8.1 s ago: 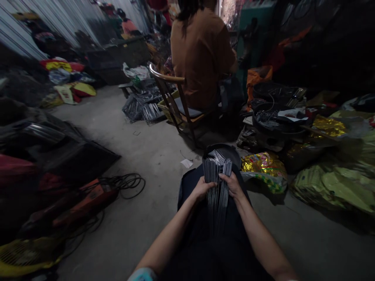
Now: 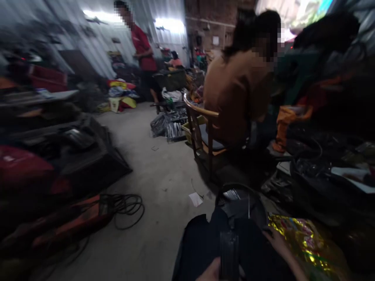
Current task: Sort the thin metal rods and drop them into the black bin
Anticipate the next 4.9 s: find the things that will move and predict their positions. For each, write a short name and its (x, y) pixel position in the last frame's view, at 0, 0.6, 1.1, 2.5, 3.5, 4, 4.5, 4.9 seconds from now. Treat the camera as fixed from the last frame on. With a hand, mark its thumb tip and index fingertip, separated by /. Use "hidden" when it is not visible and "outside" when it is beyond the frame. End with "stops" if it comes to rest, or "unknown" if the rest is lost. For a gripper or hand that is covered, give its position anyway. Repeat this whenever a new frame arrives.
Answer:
bundle of thin metal rods: (229, 258) outside outside outside outside outside stops
left hand: (230, 264)/(231, 246) outside outside outside/(244, 274) outside outside/(245, 274) outside/(247, 276) outside
right hand: (265, 229)/(267, 229) outside outside/(242, 271) (243, 273)/(245, 272) (246, 271)/(246, 265) (245, 269)/(245, 265) (245, 270)/(245, 266) (246, 268)/(245, 262)

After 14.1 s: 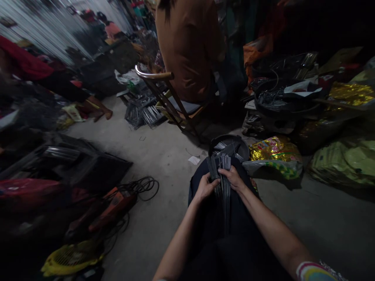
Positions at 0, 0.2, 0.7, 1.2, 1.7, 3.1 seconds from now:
left hand: (221, 180)/(221, 175) (220, 180)/(221, 175) (222, 179)/(221, 176) (222, 179)/(222, 177) (222, 182)/(223, 178) (222, 178)/(221, 184)

